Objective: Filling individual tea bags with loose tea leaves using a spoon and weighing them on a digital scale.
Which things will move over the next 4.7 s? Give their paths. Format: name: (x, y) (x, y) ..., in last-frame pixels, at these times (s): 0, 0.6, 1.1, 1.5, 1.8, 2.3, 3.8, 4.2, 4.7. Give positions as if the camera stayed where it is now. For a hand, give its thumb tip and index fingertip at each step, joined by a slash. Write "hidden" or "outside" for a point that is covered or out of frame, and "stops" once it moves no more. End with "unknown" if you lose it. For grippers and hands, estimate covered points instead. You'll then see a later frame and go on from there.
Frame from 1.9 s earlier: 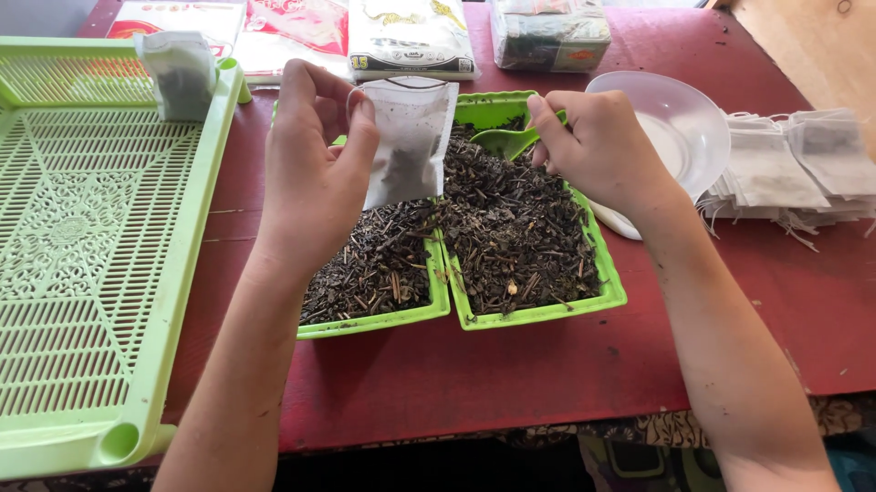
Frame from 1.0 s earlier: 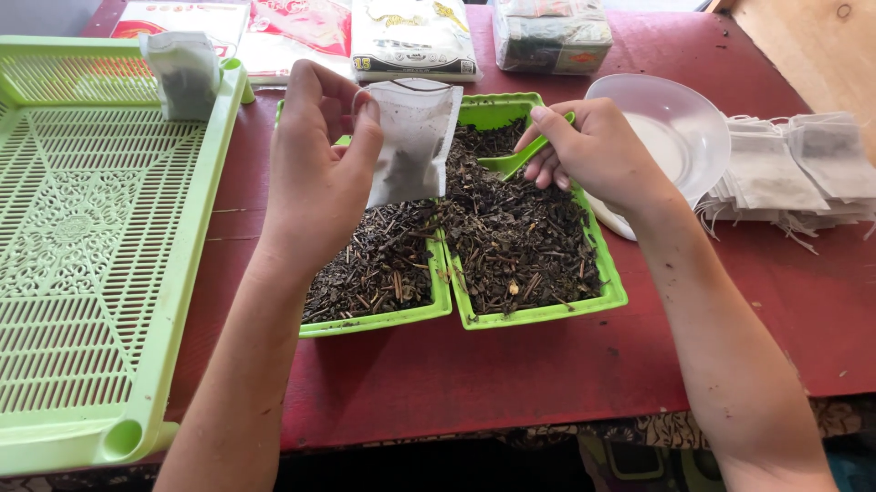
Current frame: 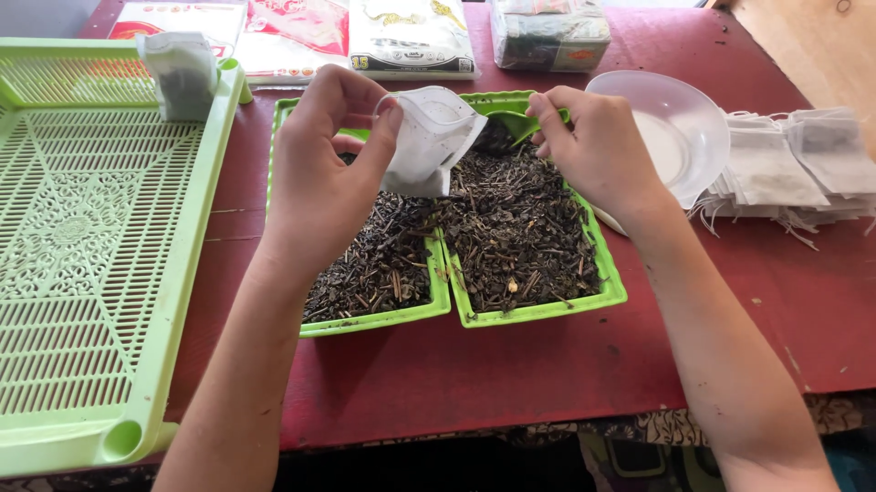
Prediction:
green plastic spoon: (526, 126) (521, 140) (524, 154) (518, 148) (520, 145) (532, 125) (513, 50) (513, 54) (515, 65)
right hand: (532, 100)/(530, 124) (531, 118)/(524, 142) (528, 116)/(523, 155) (532, 104)/(513, 145) (541, 97)/(519, 134) (572, 70)/(546, 108) outside/(536, 30) outside/(537, 42) (594, 8)/(547, 56)

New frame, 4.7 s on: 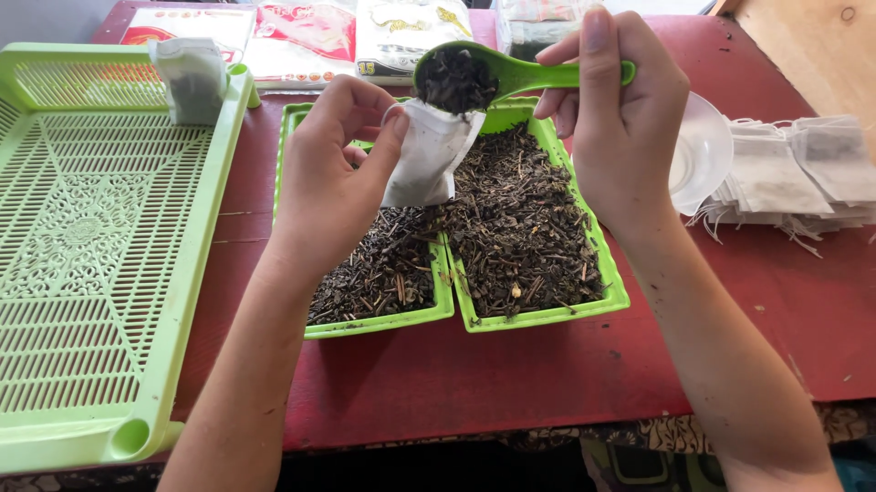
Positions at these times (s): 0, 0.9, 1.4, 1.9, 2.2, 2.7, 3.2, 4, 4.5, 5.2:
white drawstring tea bag: (430, 154) (428, 154) (433, 153) (427, 139) (423, 151) (426, 143) (427, 144) (442, 148) (457, 125) (454, 117)
green plastic spoon: (520, 75) (469, 120) (502, 109) (594, 48) (551, 112) (508, 169) (508, 176) stops
left hand: (403, 117)/(392, 124) (402, 117)/(390, 122) (405, 118)/(397, 123) (387, 105)/(373, 104) (383, 109)/(372, 113) (379, 109)/(368, 111) (382, 109)/(369, 111) (393, 110)/(384, 111) (426, 144)/(413, 148) (423, 138)/(405, 144)
right hand: (598, 21)/(552, 66) (512, 131)/(513, 125) (526, 140)/(529, 122) (669, 4)/(636, 40) (573, 56)/(571, 90) (515, 150)/(548, 162) (502, 115)/(499, 126) (480, 136)/(499, 138) (501, 111)/(508, 112) (506, 118)/(508, 119)

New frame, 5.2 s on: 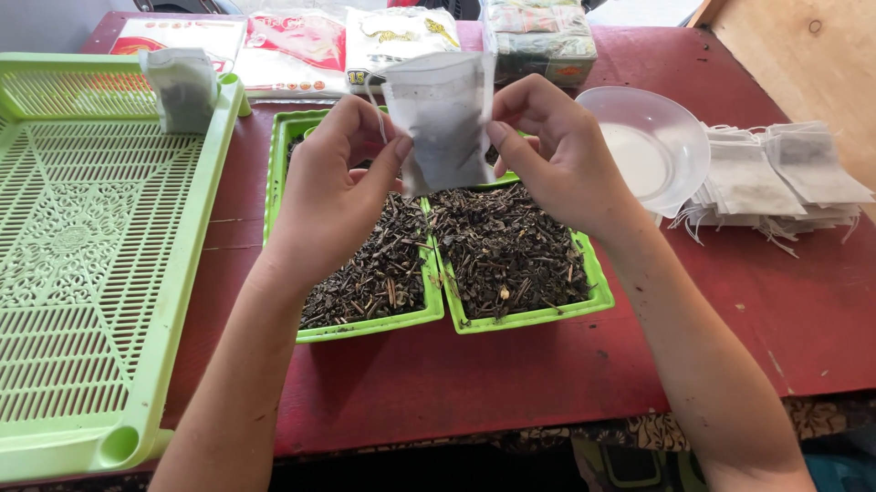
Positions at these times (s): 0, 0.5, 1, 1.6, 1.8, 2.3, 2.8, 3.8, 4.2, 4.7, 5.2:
white drawstring tea bag: (441, 124) (443, 130) (437, 131) (426, 129) (431, 133) (442, 132) (435, 134) (438, 136) (439, 134) (437, 145) (434, 149)
left hand: (410, 145)/(393, 150) (416, 147)/(397, 152) (442, 163)/(434, 143) (432, 165)/(424, 129) (431, 168)/(425, 131) (443, 179)/(438, 132) (436, 176)/(434, 134) (437, 176)/(437, 135) (433, 164)/(438, 132) (412, 136)/(424, 132) (412, 140)/(418, 129)
right hand: (491, 125)/(493, 126) (486, 121)/(490, 121) (479, 125)/(486, 126) (455, 164)/(447, 139) (453, 165)/(446, 137) (465, 152)/(455, 135) (477, 140)/(464, 136) (462, 165)/(450, 138) (465, 158)/(453, 136) (464, 160)/(452, 153) (462, 164)/(453, 159)

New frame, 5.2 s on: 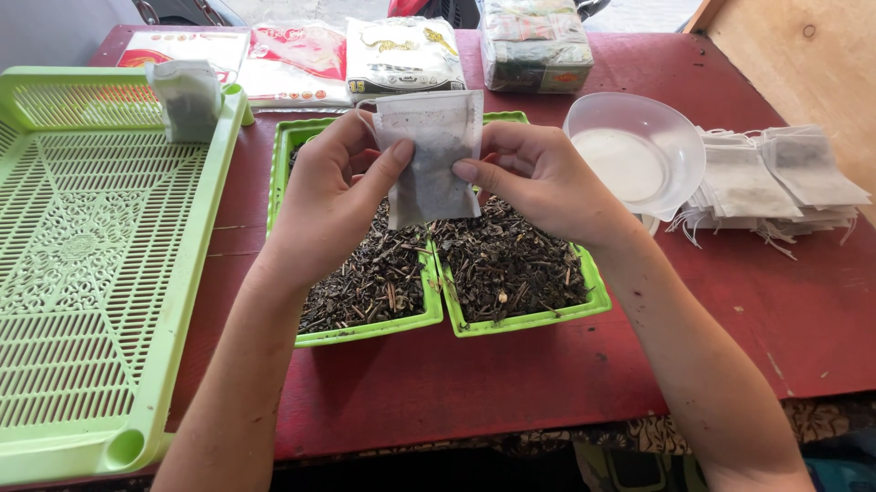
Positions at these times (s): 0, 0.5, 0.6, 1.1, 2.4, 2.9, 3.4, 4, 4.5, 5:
white drawstring tea bag: (431, 157) (432, 158) (432, 158) (439, 157) (442, 138) (441, 141) (439, 146) (433, 146) (439, 153) (436, 163)
left hand: (410, 148)/(416, 137) (414, 152)/(413, 144) (416, 152)/(410, 150) (423, 159)/(415, 162) (436, 197)/(430, 170) (439, 192)/(436, 156) (435, 181)/(438, 152) (433, 182)/(432, 162) (437, 180)/(443, 156) (432, 172)/(433, 143)
right hand: (459, 171)/(450, 166) (442, 194)/(424, 161) (439, 196)/(424, 166) (444, 191)/(429, 165) (457, 189)/(442, 175) (455, 189)/(444, 178) (452, 190)/(438, 177) (460, 175)/(444, 156) (463, 164)/(453, 147) (456, 175)/(444, 156)

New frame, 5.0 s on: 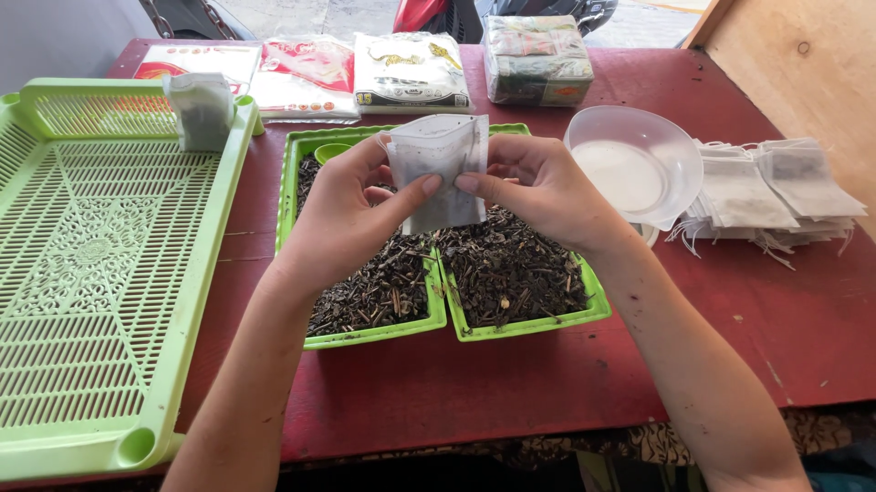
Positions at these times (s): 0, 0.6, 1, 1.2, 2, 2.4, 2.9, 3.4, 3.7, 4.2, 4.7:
white drawstring tea bag: (441, 172) (439, 177) (441, 173) (442, 169) (422, 159) (424, 186) (432, 198) (424, 195) (425, 198) (439, 194) (441, 198)
left hand: (437, 181)/(438, 153) (432, 183)/(435, 169) (434, 181)/(412, 154) (432, 173)/(375, 158) (447, 180)/(425, 156) (423, 165)/(419, 163) (435, 173)/(434, 176) (433, 169)/(431, 170) (432, 171)/(431, 168) (420, 157)/(422, 189) (413, 156)/(400, 196)
right hand: (460, 184)/(448, 165) (460, 178)/(454, 163) (461, 173)/(458, 152) (461, 170)/(462, 156) (445, 207)/(438, 169) (464, 162)/(479, 151) (469, 158)/(464, 159) (477, 148)/(472, 153) (493, 137)/(490, 147) (509, 123)/(503, 131) (507, 122)/(504, 130)

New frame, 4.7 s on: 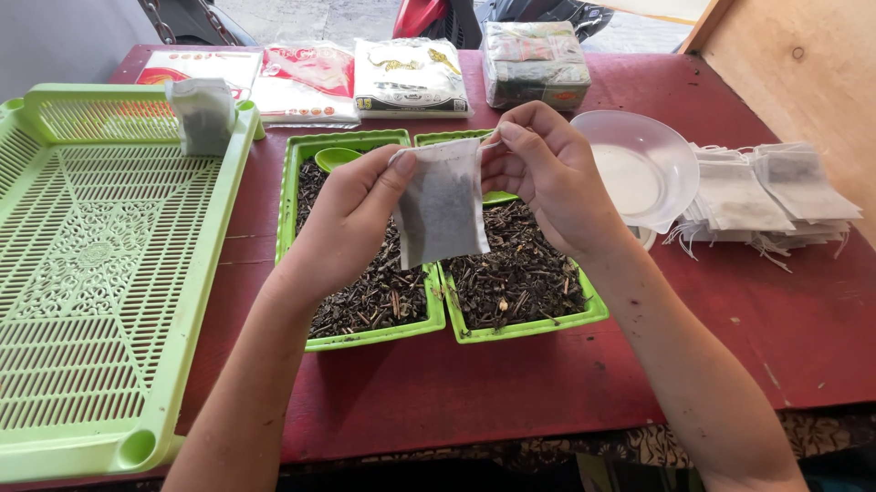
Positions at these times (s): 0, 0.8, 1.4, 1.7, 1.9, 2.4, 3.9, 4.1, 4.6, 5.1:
white drawstring tea bag: (441, 202) (419, 225) (413, 222) (410, 219) stops
left hand: (413, 161)/(401, 200) (440, 187)/(432, 183) (432, 186)/(424, 186) (427, 182)/(419, 182) (426, 180)/(420, 183) (424, 179)/(419, 177) (423, 176)/(418, 177) (417, 176)/(412, 175) (433, 173)/(434, 170) (435, 178)/(432, 179)
right hand: (505, 128)/(502, 136) (481, 150)/(479, 156) (485, 147)/(485, 157) (487, 146)/(486, 155) (490, 143)/(488, 152) (494, 141)/(492, 149) (510, 123)/(508, 134) (511, 123)/(507, 134) (509, 126)/(504, 134) (503, 130)/(497, 140)

